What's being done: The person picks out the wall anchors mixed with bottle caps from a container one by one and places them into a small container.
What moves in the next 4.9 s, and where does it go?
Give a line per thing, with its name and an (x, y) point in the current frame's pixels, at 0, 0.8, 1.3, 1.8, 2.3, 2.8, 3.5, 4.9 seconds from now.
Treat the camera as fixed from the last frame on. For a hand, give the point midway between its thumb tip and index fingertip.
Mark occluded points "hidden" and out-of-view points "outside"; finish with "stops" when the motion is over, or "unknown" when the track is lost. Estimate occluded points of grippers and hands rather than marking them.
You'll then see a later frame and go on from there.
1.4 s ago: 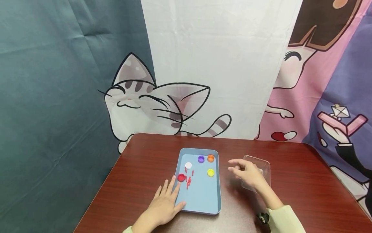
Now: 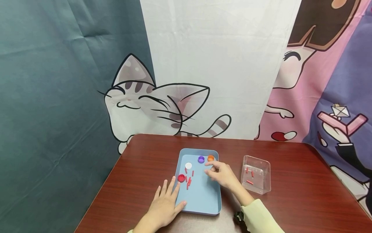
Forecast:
red plastic wall anchor: (193, 173) (193, 173) (193, 173) (193, 173) (193, 173) (193, 173) (192, 173) (218, 167)
right hand: (205, 170) (197, 172) (193, 174) (192, 175) (192, 175) (191, 176) (192, 175) (217, 170)

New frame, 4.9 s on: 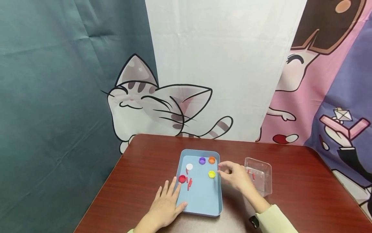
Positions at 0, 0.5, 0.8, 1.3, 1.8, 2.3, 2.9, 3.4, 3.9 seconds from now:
red plastic wall anchor: (219, 168) (231, 168) (238, 169) (249, 171) (260, 172) (263, 173) (258, 178) stops
right hand: (218, 171) (230, 170) (238, 171) (249, 172) (259, 174) (263, 174) (261, 174) (247, 172) (236, 172)

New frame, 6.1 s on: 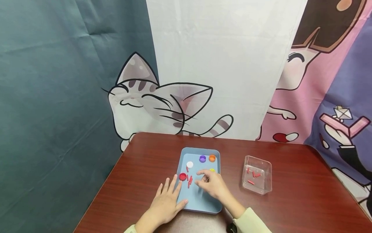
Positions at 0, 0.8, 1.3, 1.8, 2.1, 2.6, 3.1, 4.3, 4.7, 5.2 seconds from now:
red plastic wall anchor: (191, 181) (191, 181) (191, 181) (191, 181) (190, 181) (190, 181) (192, 180) (206, 175) (213, 174) (222, 172)
right hand: (195, 180) (193, 182) (191, 182) (191, 183) (190, 183) (190, 183) (192, 183) (206, 177) (213, 177) (223, 175)

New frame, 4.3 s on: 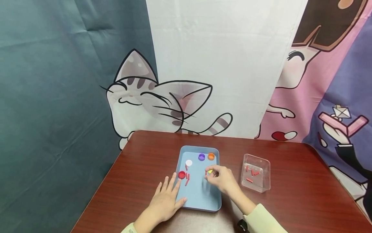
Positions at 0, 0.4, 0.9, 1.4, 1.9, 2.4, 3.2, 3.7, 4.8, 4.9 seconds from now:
red plastic wall anchor: (206, 173) (213, 172) (221, 171) (233, 167) (247, 166) (254, 167) (252, 172) stops
right hand: (205, 176) (212, 175) (222, 174) (233, 170) (246, 168) (252, 167) (252, 166) (241, 164) (218, 167) (217, 167)

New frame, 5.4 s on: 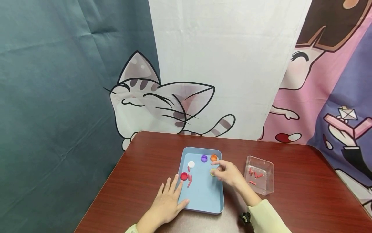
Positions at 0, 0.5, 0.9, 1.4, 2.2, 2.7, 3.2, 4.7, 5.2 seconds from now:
red plastic wall anchor: (191, 178) (191, 178) (191, 178) (191, 178) (191, 178) (191, 177) (191, 177) (207, 173) (218, 171)
right hand: (210, 170) (204, 173) (199, 175) (194, 178) (191, 180) (190, 181) (189, 181) (206, 176) (217, 174)

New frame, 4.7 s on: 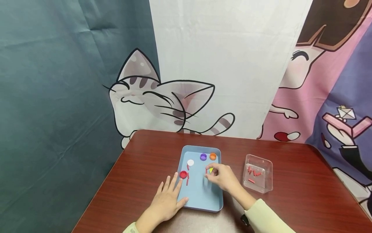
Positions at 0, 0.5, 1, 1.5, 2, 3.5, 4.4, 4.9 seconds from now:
red plastic wall anchor: (206, 172) (217, 170) (229, 169) (242, 167) (252, 168) (266, 169) hidden hidden
right hand: (205, 175) (217, 173) (228, 171) (242, 170) (252, 171) (265, 171) (253, 167) (236, 165)

